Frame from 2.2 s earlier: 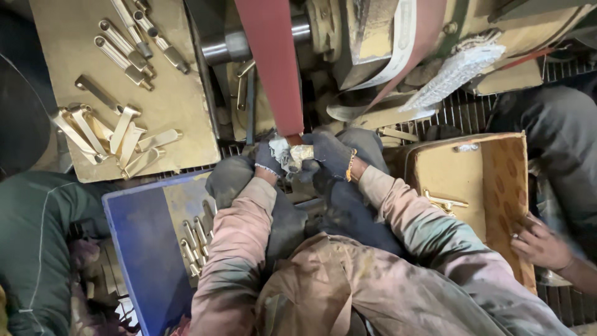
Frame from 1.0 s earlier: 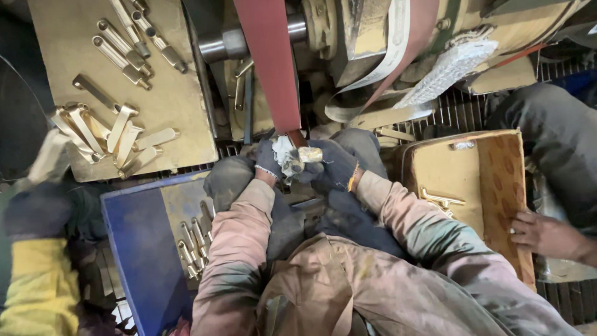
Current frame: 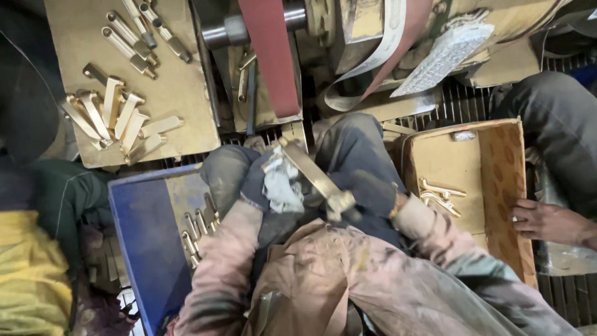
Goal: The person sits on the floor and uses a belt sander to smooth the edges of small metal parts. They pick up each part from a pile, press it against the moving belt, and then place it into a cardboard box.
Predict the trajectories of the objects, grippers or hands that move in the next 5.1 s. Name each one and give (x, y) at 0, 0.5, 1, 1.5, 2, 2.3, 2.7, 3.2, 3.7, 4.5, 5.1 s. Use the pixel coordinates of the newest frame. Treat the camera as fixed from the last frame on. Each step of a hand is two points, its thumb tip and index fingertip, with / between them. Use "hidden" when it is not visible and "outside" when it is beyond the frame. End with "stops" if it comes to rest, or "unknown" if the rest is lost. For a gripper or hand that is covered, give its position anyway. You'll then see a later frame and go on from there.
brass lever handle: (308, 169) (306, 204) (306, 194) (297, 126) (296, 115) (302, 157) (258, 172) (189, 251) (230, 270) hidden hidden
crumpled grey rag: (282, 187) (278, 223) (282, 214) (286, 147) (285, 140) (281, 174) (251, 195) (204, 272) (240, 289) (194, 204) (187, 189)
left hand: (276, 158)/(285, 151) (259, 190)/(264, 172) (277, 185)/(283, 173) (275, 124)/(285, 123) (272, 115)/(281, 112) (271, 137)/(284, 134) (234, 172)/(243, 165) (198, 266)/(198, 264) (232, 272)/(232, 269) (232, 162)/(222, 149) (230, 162)/(214, 145)
right hand: (331, 204)/(317, 197) (338, 238)/(326, 223) (333, 226)/(322, 210) (312, 140)/(312, 142) (307, 121)/(305, 126) (328, 180)/(322, 176) (329, 175)/(322, 166) (320, 174)/(308, 167) (320, 166)/(310, 166) (273, 147)/(281, 134) (253, 127)/(265, 120)

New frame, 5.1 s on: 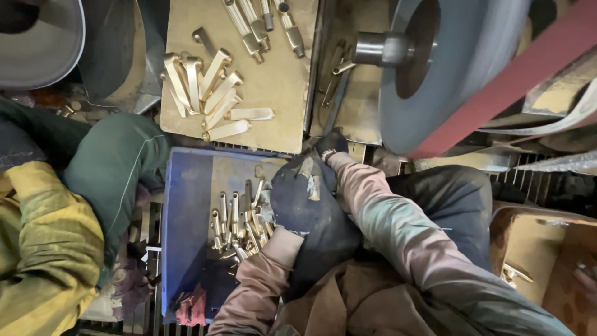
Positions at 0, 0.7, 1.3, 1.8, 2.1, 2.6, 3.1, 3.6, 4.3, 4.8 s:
long flat steel bar: (335, 105) (357, 126) (360, 131) (352, 100) (358, 88) (362, 118) (369, 126) (384, 164) (466, 255) (577, 313)
crumpled grey rag: (266, 194) (263, 209) (264, 207) (262, 203) (264, 200) (264, 205) (260, 204) stops
slim brass part: (343, 67) (343, 67) (343, 67) (343, 67) (364, 62) (366, 84) hidden hidden hidden hidden
left hand: (315, 182)/(308, 161) (311, 179)/(306, 162) (310, 176)/(304, 159) (309, 172)/(304, 156) (308, 170)/(301, 161) (307, 174)/(302, 159) (304, 173)/(297, 169) (304, 173)/(300, 160) (305, 171)/(299, 157) (301, 171)/(295, 153)
right hand: (317, 137)/(330, 133) (365, 158)/(359, 162) (369, 162)/(363, 159) (360, 135)/(353, 133) (370, 116)/(357, 114) (363, 169)/(366, 163) (382, 164)/(378, 160) (400, 199)/(396, 202) (508, 322)/(480, 313) outside

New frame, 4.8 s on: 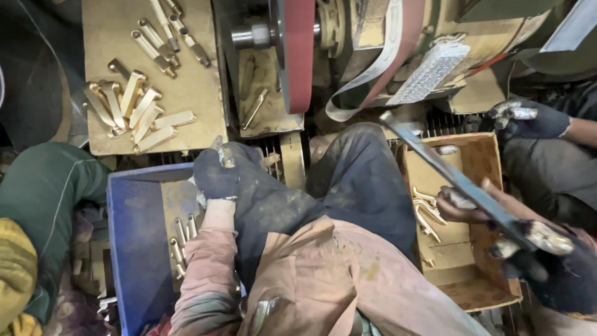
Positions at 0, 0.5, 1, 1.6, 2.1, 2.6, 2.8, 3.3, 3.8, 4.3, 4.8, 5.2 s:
brass lever handle: (153, 53) (153, 53) (153, 53) (153, 53) (148, 58) (173, 89) (169, 119) (211, 173) (311, 160) (325, 163) (315, 178) (320, 159)
long flat steel bar: (457, 180) (514, 186) hidden hidden hidden hidden hidden hidden hidden hidden hidden hidden
crumpled grey rag: (199, 193) (198, 194) (193, 154) (190, 122) (193, 124) (195, 127) (197, 162) (236, 233) (263, 218) (246, 213) (290, 185) (292, 178)
left hand: (228, 151)/(218, 137) (231, 153)/(220, 140) (216, 153)/(213, 135) (175, 85)/(165, 82) (168, 85)/(154, 80) (167, 109)/(176, 104) (174, 146)/(182, 138) (219, 210)/(235, 201) (260, 202)/(249, 179) (244, 208)/(230, 183) (298, 175)/(298, 160) (297, 158)/(305, 151)
right hand: (499, 197)/(467, 209) (497, 195)/(485, 190) (389, 163)/(384, 152) (355, 151)/(351, 150) (353, 147)/(348, 149) (355, 144)/(352, 140) (354, 145)/(349, 142) (298, 176)/(291, 163) (308, 183)/(297, 177) (321, 186)/(309, 186) (315, 197)/(303, 201) (341, 192)/(309, 180)

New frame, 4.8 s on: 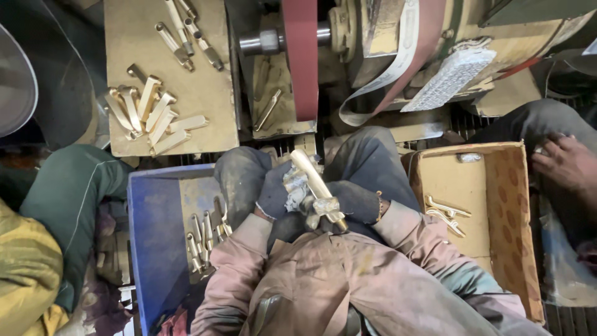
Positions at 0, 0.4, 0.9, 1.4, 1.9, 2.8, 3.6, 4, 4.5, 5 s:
brass lever handle: (317, 187) (322, 169) (310, 135) (304, 129) (305, 130) (307, 131) (309, 128) (303, 132) (317, 143) (333, 187)
crumpled grey rag: (296, 189) (299, 180) (293, 152) (292, 144) (291, 144) (295, 147) (297, 145) (293, 144) (293, 159) (295, 204)
left hand: (304, 179)/(305, 163) (304, 160)/(313, 153) (296, 131)/(305, 128) (290, 126)/(297, 125) (288, 127)/(295, 127) (292, 129)/(298, 127) (293, 128)/(299, 127) (290, 127)/(300, 123) (291, 141)/(301, 135) (285, 178)/(291, 167)
right hand: (318, 205)/(308, 207) (343, 203)/(313, 187) (318, 162)/(307, 153) (308, 129)/(297, 132) (305, 141)/(297, 136) (307, 138)/(297, 134) (304, 147)/(296, 138) (297, 140)/(293, 133) (341, 150)/(319, 147) (363, 193)/(340, 190)

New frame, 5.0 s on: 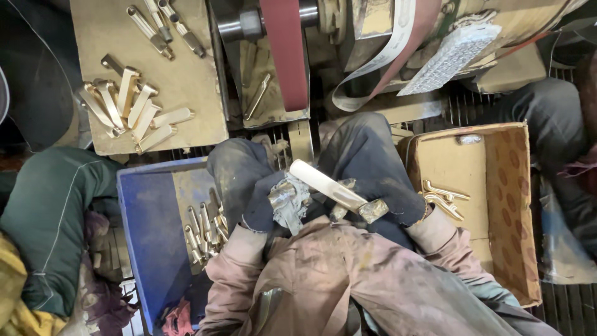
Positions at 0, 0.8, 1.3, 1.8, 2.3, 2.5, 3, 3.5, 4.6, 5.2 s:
brass lever handle: (328, 187) (348, 166) (342, 175) (312, 172) (304, 128) (301, 120) (297, 122) (302, 118) stops
crumpled grey rag: (291, 203) (311, 216) (292, 189) (291, 180) (290, 146) (286, 135) (287, 135) (288, 132) (289, 135) (293, 136)
left hand: (279, 177)/(285, 164) (318, 208)/(323, 203) (295, 182)/(300, 167) (286, 156)/(292, 146) (287, 123)/(291, 123) (275, 116)/(270, 113) (292, 134)/(290, 130) (289, 121)/(298, 118) (298, 128)/(301, 122) (298, 129)/(300, 124)
right hand: (360, 190)/(336, 187) (348, 182)/(331, 161) (340, 188)/(327, 179) (332, 207)/(324, 204) (320, 143)/(310, 145) (314, 127)/(306, 131) (299, 117)/(296, 126) (303, 121)/(299, 132) (303, 131)/(293, 126) (305, 126)/(300, 127)

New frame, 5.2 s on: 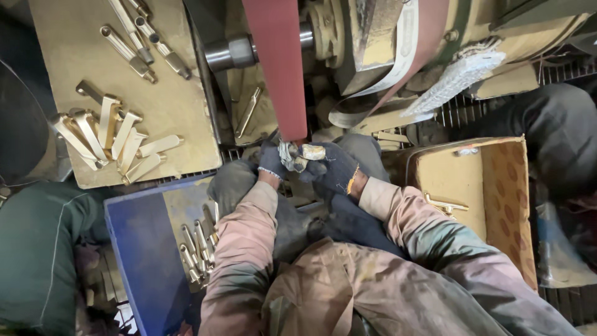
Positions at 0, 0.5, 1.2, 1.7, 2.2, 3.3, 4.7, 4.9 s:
brass lever handle: (298, 147) (299, 150) (310, 224) (312, 230) (314, 211) (303, 157) (210, 291) (212, 294)
crumpled grey rag: (287, 156) (281, 161) (281, 248) (280, 253) (287, 223) (284, 173) (232, 308) (236, 318)
left hand: (293, 149)/(294, 143) (274, 142)/(286, 140) (260, 223)/(257, 199) (260, 224)/(254, 200) (282, 205)/(286, 188) (276, 151)/(283, 147) (231, 291)/(236, 287) (225, 293)/(230, 288)
right hand: (303, 161)/(298, 161) (312, 170)/(300, 174) (354, 245)/(340, 238) (349, 245)/(338, 239) (349, 239)/(341, 245) (329, 187)/(322, 188) (309, 218)/(301, 209) (309, 216)/(300, 208)

